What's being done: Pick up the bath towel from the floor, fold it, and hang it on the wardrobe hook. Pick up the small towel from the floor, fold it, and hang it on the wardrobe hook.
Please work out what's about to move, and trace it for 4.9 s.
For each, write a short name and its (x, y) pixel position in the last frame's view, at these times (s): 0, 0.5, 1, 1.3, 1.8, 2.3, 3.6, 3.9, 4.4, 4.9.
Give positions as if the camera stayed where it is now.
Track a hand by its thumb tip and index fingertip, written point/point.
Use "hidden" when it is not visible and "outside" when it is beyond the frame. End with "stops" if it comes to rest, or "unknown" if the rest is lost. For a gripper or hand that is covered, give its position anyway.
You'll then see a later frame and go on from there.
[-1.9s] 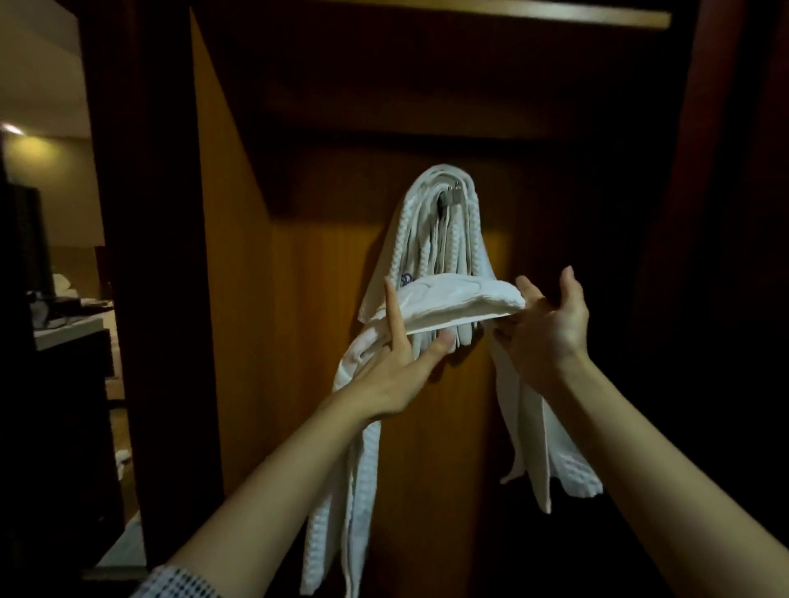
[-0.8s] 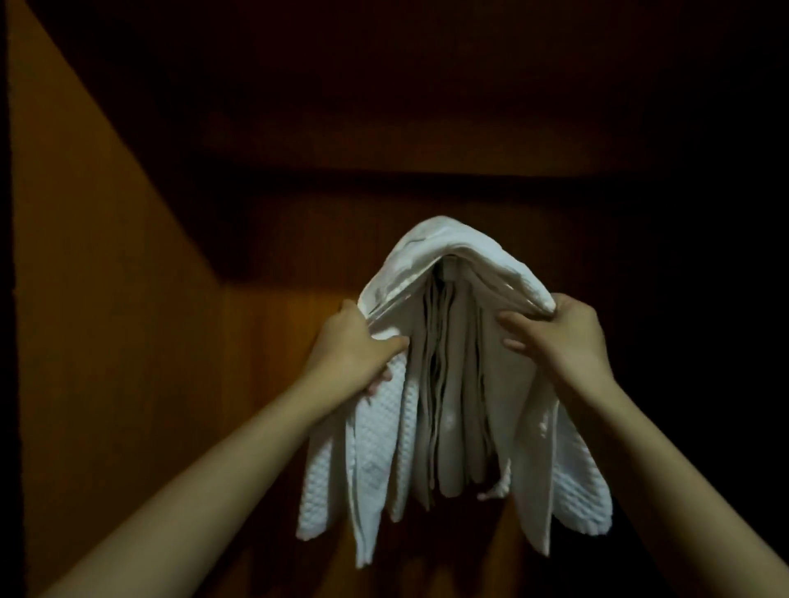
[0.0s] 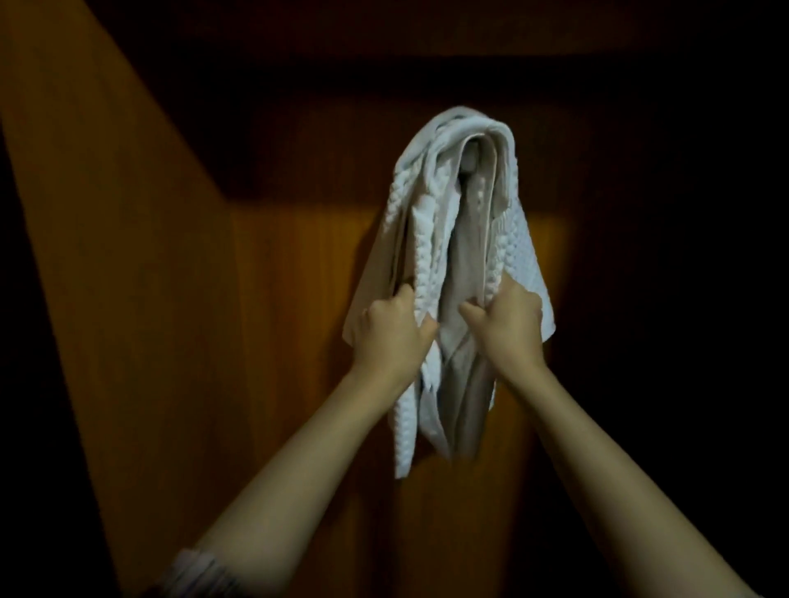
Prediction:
white waffle-textured bath towel: (450, 210) (431, 271) hidden hidden hidden hidden hidden hidden hidden hidden
left hand: (431, 308)/(412, 301) (419, 378)/(405, 347) outside unknown
right hand: (466, 302)/(480, 299) (442, 353)/(482, 286) outside unknown

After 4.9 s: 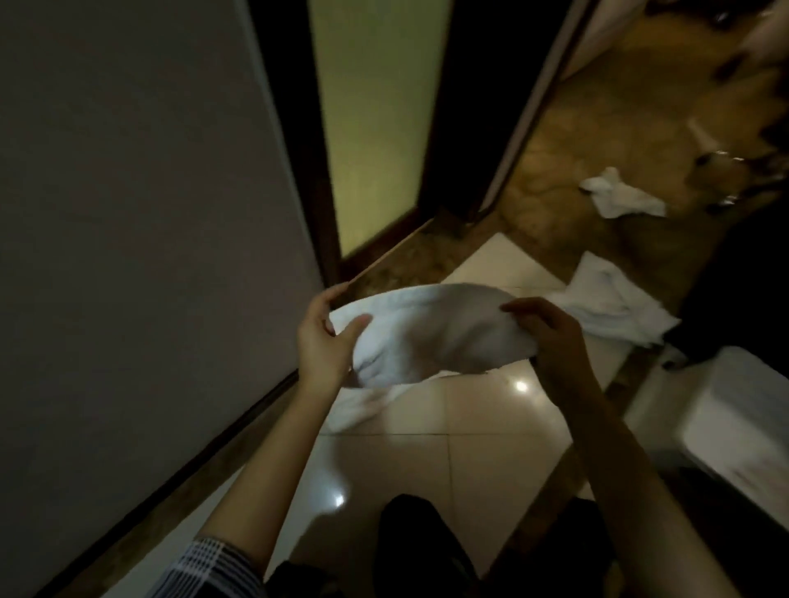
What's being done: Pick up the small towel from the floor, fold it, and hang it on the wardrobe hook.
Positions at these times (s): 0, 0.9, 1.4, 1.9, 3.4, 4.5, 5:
left hand: (366, 313)/(352, 284) outside unknown
right hand: (516, 310)/(495, 308) outside unknown

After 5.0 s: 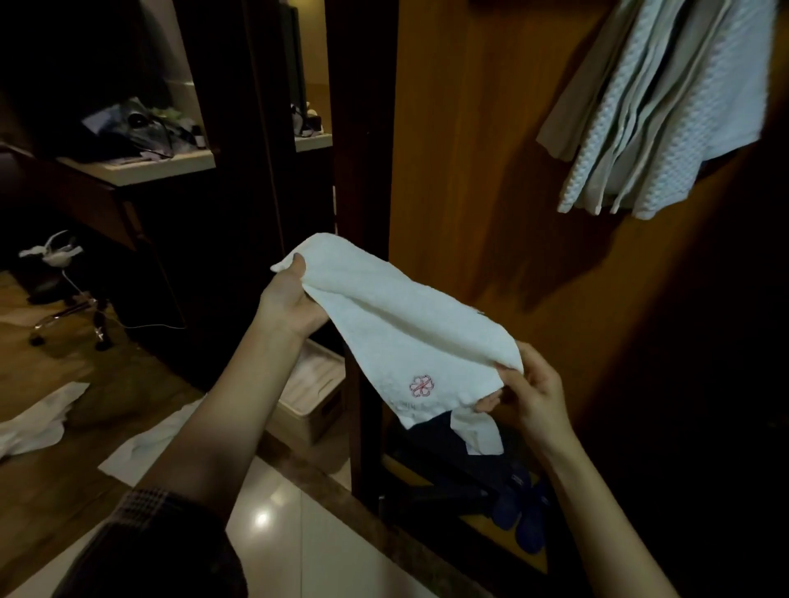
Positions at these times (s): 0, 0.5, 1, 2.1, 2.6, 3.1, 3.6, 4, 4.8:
small white towel with flower emblem: (401, 327) (395, 330) (393, 288) hidden (368, 372) (375, 422) (397, 399) (405, 446) (441, 475)
left hand: (312, 252)/(334, 252) (313, 261)/(342, 261) (325, 243)/(361, 244) unknown
right hand: (499, 366)/(487, 349) (502, 400)/(494, 402) (436, 367)/(402, 372) unknown

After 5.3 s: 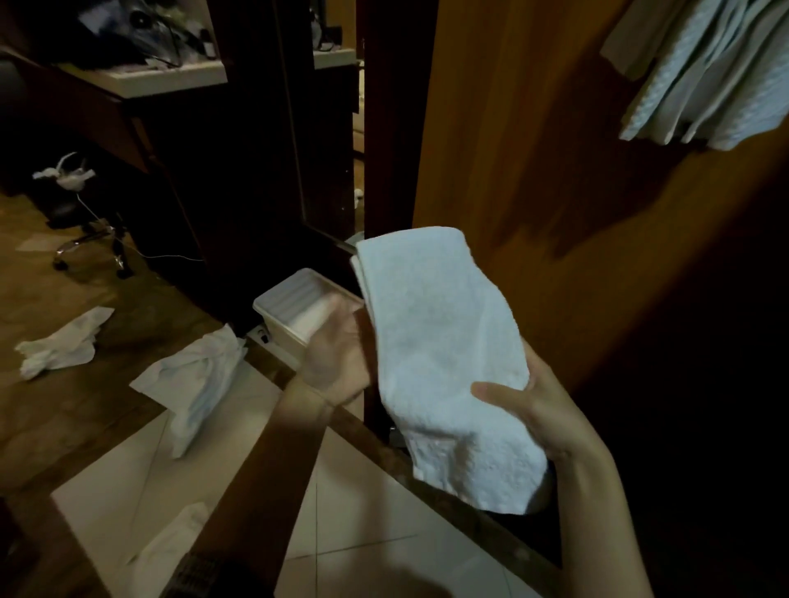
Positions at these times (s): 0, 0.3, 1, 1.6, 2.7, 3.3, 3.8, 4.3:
small white towel with flower emblem: (446, 364) (438, 422) (426, 296) (393, 313) (451, 270) (453, 270) (575, 285) (631, 218)
left hand: (373, 295)/(413, 289) (356, 262)/(408, 302) (365, 223)/(376, 222) (301, 292)/(318, 277) (320, 234)/(327, 237) (347, 278)/(354, 233) (592, 273)/(590, 251) (676, 196)/(671, 199)
right hand: (466, 387)/(475, 327) (476, 424)/(456, 365) (511, 390)/(456, 366) (497, 323)/(478, 320) (572, 282)/(564, 282) (570, 267)/(556, 254) (540, 151)/(611, 172) (701, 55)/(721, 85)

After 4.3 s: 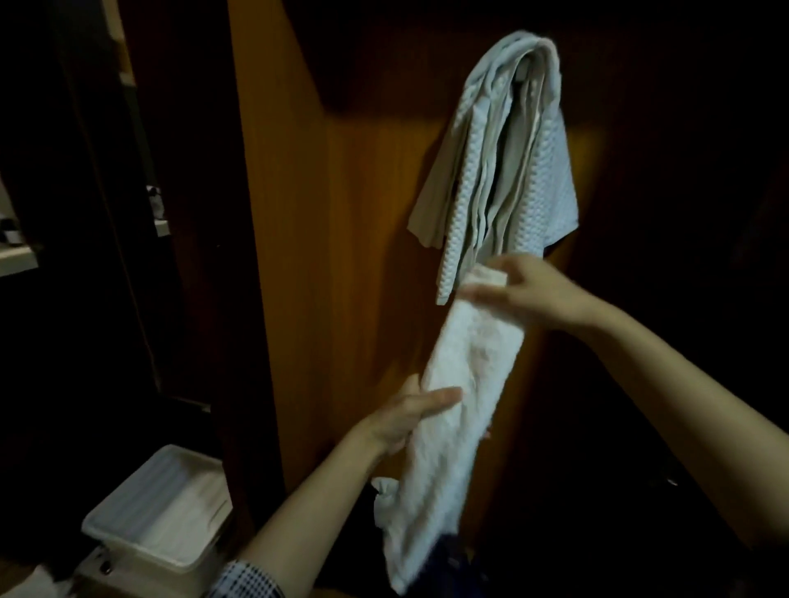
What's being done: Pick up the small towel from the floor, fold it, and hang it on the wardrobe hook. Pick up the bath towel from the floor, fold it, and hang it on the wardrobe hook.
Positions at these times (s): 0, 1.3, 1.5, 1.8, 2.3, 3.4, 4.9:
small white towel with flower emblem: (450, 419) (513, 81) (519, 47) (527, 22) (529, 22) (519, 44) hidden

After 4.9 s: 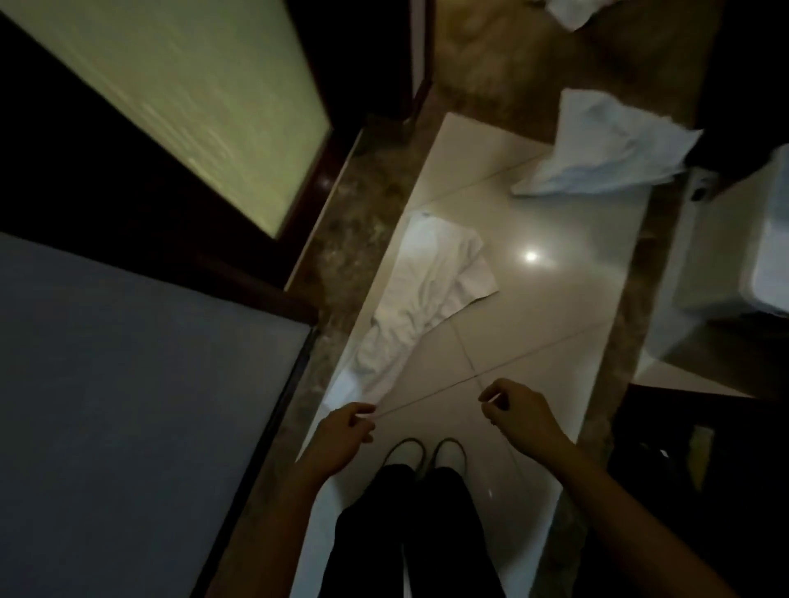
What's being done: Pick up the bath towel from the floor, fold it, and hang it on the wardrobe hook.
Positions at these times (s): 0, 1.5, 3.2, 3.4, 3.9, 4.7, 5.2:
white waffle-textured bath towel: (413, 302) (380, 338) hidden hidden hidden hidden hidden
left hand: (368, 421)/(375, 411) (330, 383)/(329, 378) unknown
right hand: (482, 405)/(480, 404) (358, 401)/(358, 387) unknown

